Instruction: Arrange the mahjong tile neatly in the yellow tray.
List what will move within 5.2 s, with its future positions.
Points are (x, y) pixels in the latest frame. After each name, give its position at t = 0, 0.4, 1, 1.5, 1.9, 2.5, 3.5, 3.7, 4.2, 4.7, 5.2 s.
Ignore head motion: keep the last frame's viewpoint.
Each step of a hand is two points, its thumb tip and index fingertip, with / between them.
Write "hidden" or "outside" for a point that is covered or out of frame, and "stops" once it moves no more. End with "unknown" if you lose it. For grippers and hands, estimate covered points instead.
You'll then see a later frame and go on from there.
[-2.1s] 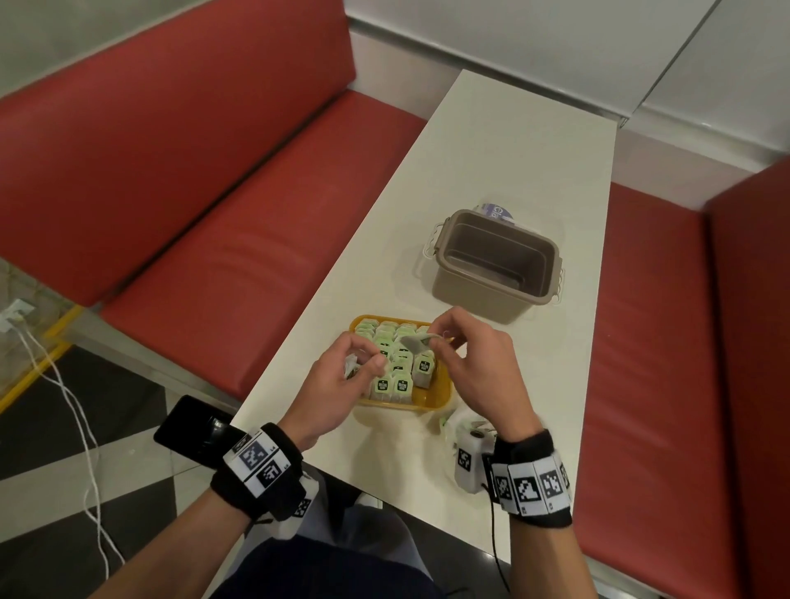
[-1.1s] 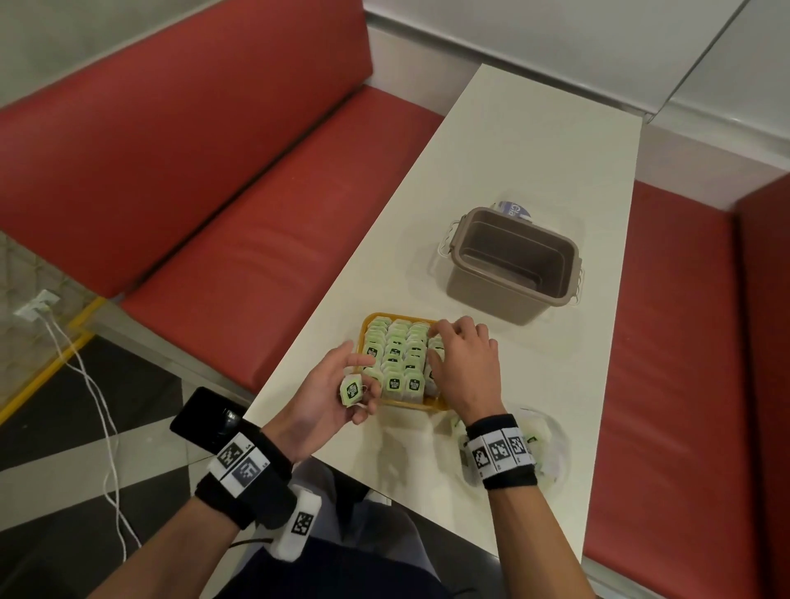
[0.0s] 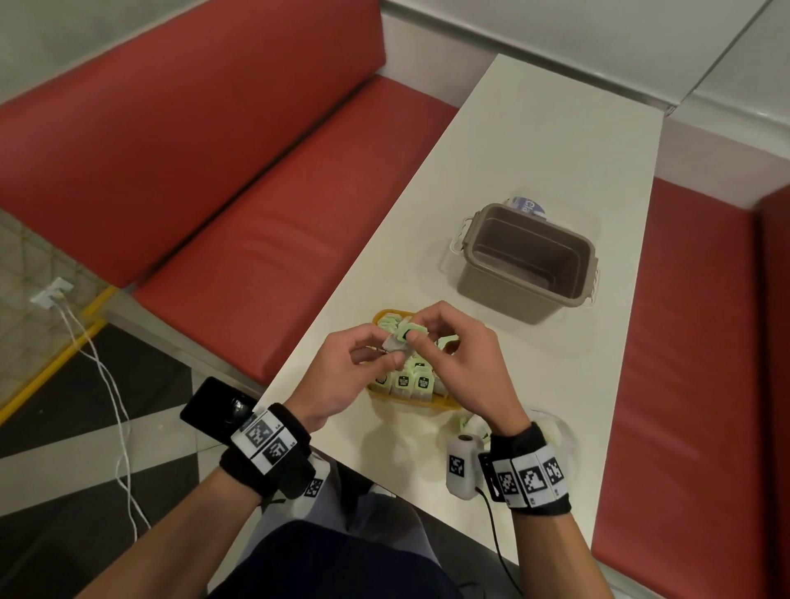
pale green mahjong tile packet: (402, 336) (434, 331) (444, 389) (445, 382) stops
bunch of mahjong tile packets: hidden hidden hidden hidden hidden hidden hidden hidden (507, 443) (549, 446) (488, 391)
left hand: (403, 354)/(401, 347) (425, 348)/(424, 333) (372, 372)/(354, 347) (373, 377)/(362, 353) (370, 377)/(365, 359) (419, 373)/(421, 352) (466, 452)/(481, 431) (463, 454)/(478, 432) (466, 445)/(481, 427) (485, 435)/(491, 409) (471, 338)/(512, 367)
right hand: (414, 333)/(415, 332) (444, 325)/(446, 326) (457, 379)/(452, 377) (458, 383)/(472, 380) (471, 382)/(469, 383) (520, 369)/(527, 361) (500, 464)/(486, 428) (507, 453)/(497, 432) (511, 445)/(503, 442) (542, 450)/(536, 441) (483, 402)/(478, 379)

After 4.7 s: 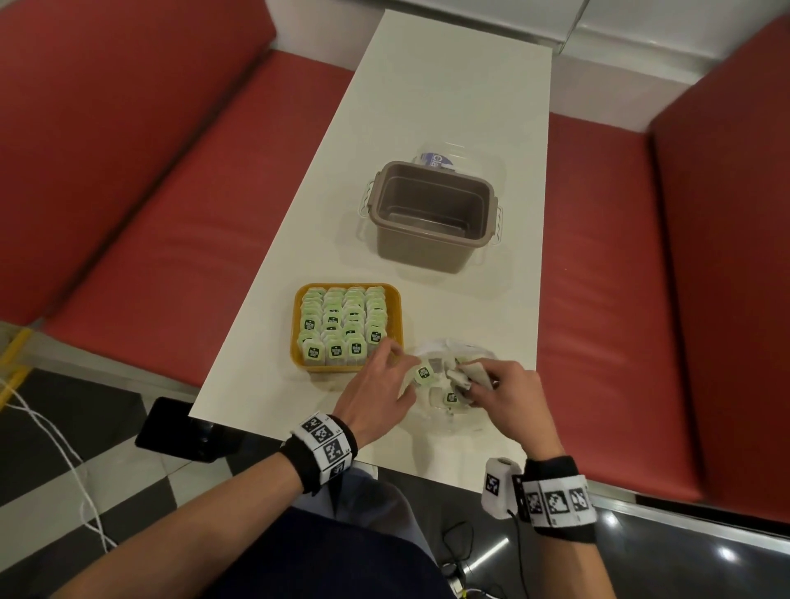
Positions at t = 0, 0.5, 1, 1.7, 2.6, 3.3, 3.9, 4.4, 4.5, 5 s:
bunch of mahjong tile packets: (469, 377) (395, 338) (385, 342) (348, 345) (303, 351) (282, 374) (274, 368) (274, 363) stops
pale green mahjong tile packet: hidden hidden hidden hidden (339, 312) (378, 353) (378, 346) (376, 344) (378, 344) (377, 337)
left hand: (414, 381)/(416, 357) (370, 292)/(418, 311) (371, 302)/(402, 311) (348, 312)/(365, 309) (329, 327)/(331, 327) (301, 346)/(303, 350) (302, 350)/(290, 354) (306, 362)/(290, 359) stops
right hand: (464, 382)/(457, 375) (389, 348)/(382, 328) (385, 344)/(405, 316) (367, 313)/(368, 313) (342, 307)/(345, 302) (387, 340)/(380, 341) (386, 358)/(398, 353) (386, 358)/(394, 350) (379, 360)/(394, 352) (376, 351)/(393, 344)

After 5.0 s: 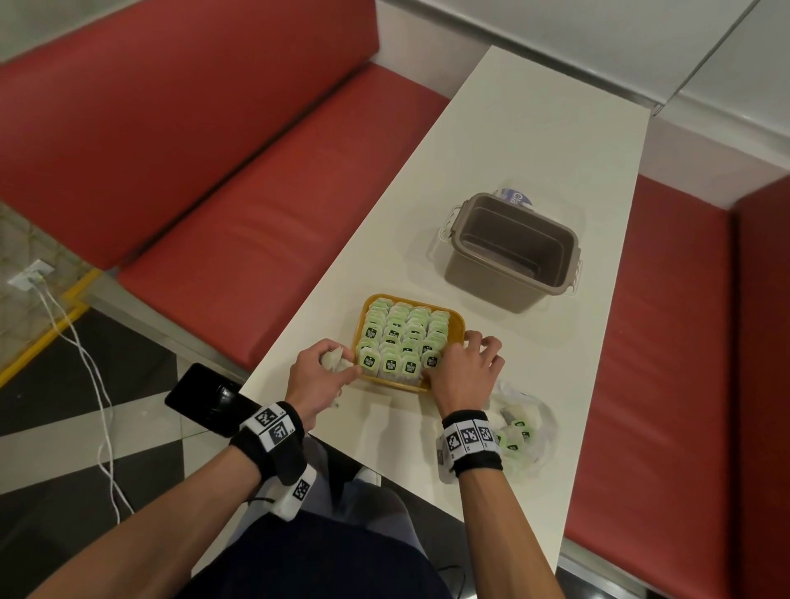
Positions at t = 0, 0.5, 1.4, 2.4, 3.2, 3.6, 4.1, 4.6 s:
bunch of mahjong tile packets: (334, 361) (344, 364) (359, 355) (396, 347) (352, 360) (351, 361) (373, 363) (369, 363)
pale green mahjong tile packet: hidden hidden (431, 320) (438, 343) (431, 372) (427, 368) hidden hidden
left hand: (362, 369)/(351, 361) (358, 334)/(359, 338) (364, 298)/(368, 336) (423, 351)/(419, 347) (368, 364)/(368, 363) (370, 363)/(367, 362) (372, 321)/(399, 339) (381, 329)/(396, 340)
right hand: (428, 374)/(447, 371) (418, 339)/(429, 329) (434, 337)/(443, 335) (449, 342)/(452, 343) (437, 377)/(451, 367) (443, 383)/(448, 381) (409, 346)/(406, 337) (401, 352)/(404, 344)

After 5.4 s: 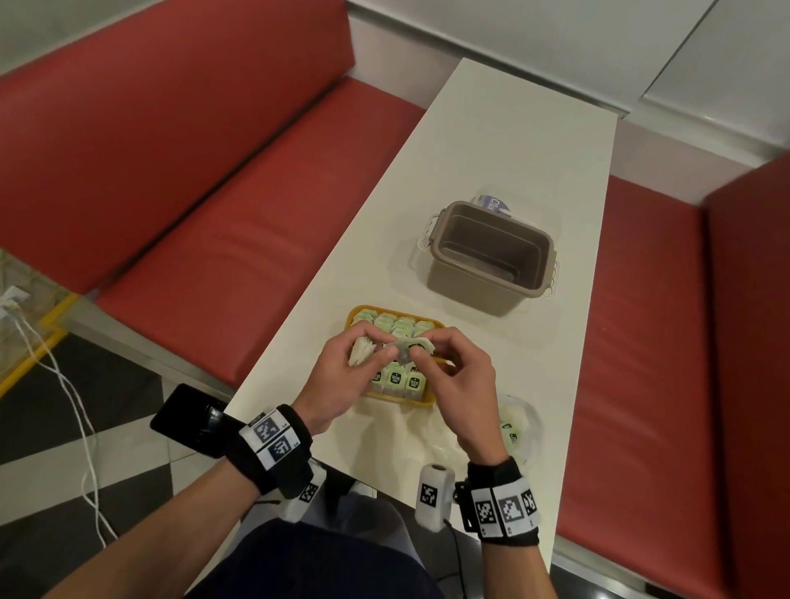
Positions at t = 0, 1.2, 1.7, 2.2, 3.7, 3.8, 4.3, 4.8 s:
bunch of mahjong tile packets: (362, 351) (321, 363) (321, 363) (320, 366) (360, 395) (360, 392) (358, 392) (352, 382)
pale green mahjong tile packet: (412, 348) (416, 384) (414, 386) (413, 388) hidden hidden hidden hidden
pale green mahjong tile packet: hidden hidden hidden hidden hidden hidden (368, 379) (382, 361)
left hand: (394, 346)/(392, 345) (341, 362)/(327, 368) (343, 361)/(327, 369) (341, 363)/(326, 370) (368, 379)/(406, 341) (367, 373)/(402, 333) (360, 364)/(399, 333) (360, 353)/(380, 354)
right hand: (417, 349)/(421, 343) (423, 380)/(429, 381) (432, 398)/(434, 396) (428, 392)/(431, 389) (376, 370)/(394, 371) (373, 376)/(384, 371) (372, 379)/(383, 375) (393, 359)/(388, 347)

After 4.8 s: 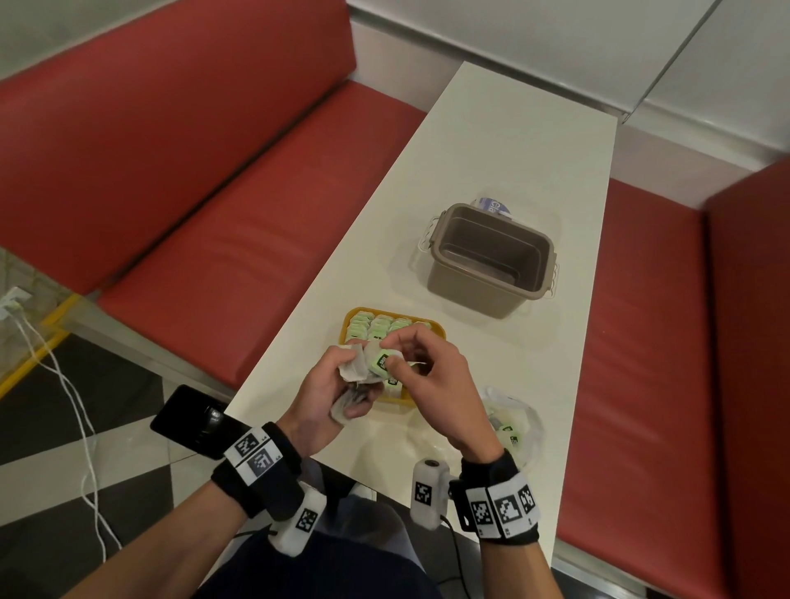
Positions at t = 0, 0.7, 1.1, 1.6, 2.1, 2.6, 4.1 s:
bunch of mahjong tile packets: (352, 383) (367, 367) (374, 361) (345, 369) (332, 376) (333, 378) (343, 375)
pale green mahjong tile packet: (383, 362) (416, 358) (412, 347) (421, 371) (413, 384) (415, 386) hidden
left hand: (360, 353)/(381, 355) (395, 364)/(401, 359) (407, 359)/(401, 358) (369, 360)/(374, 360) (358, 369)/(363, 369) (360, 369)/(365, 367) (381, 370)/(364, 342)
right hand: (393, 360)/(388, 348) (428, 359)/(399, 330) (419, 345)/(419, 339) (427, 365)/(429, 360) (418, 383)/(424, 349) (415, 394)/(438, 368) (398, 346)/(397, 340)

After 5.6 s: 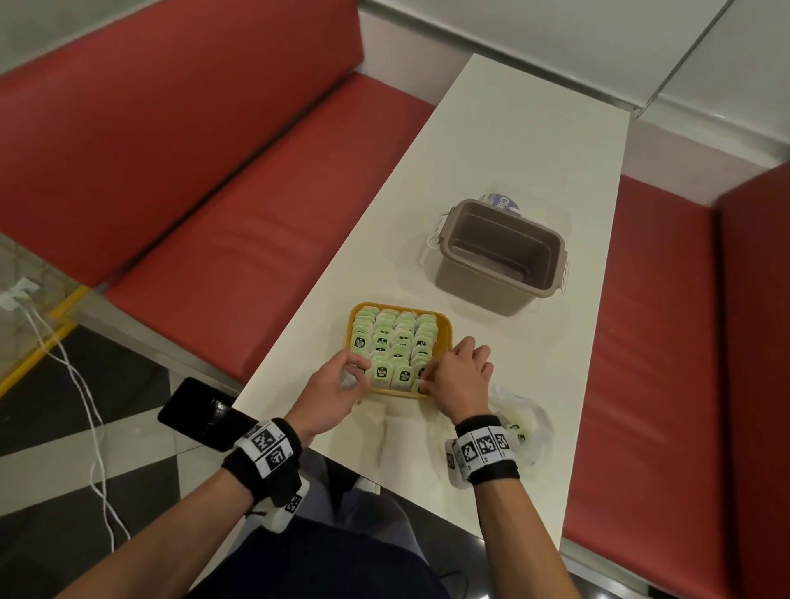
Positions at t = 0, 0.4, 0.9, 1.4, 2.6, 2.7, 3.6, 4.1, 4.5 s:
pale green mahjong tile packet: (348, 378) (345, 381) (363, 380) (385, 366) (436, 355) (439, 358) (424, 377) stops
left hand: (368, 378)/(369, 369) (361, 387)/(368, 373) (397, 400)/(375, 342) (364, 361)/(373, 355) (408, 368)/(409, 367) (400, 372)/(403, 370) (390, 394)/(394, 389) stops
right hand: (420, 380)/(425, 375) (422, 374)/(427, 367) (367, 370)/(374, 370) (411, 376)/(408, 368) (445, 355)/(449, 352) (447, 356)/(448, 352) (427, 377)/(439, 376) (439, 382)/(445, 376) (431, 385)/(444, 375)

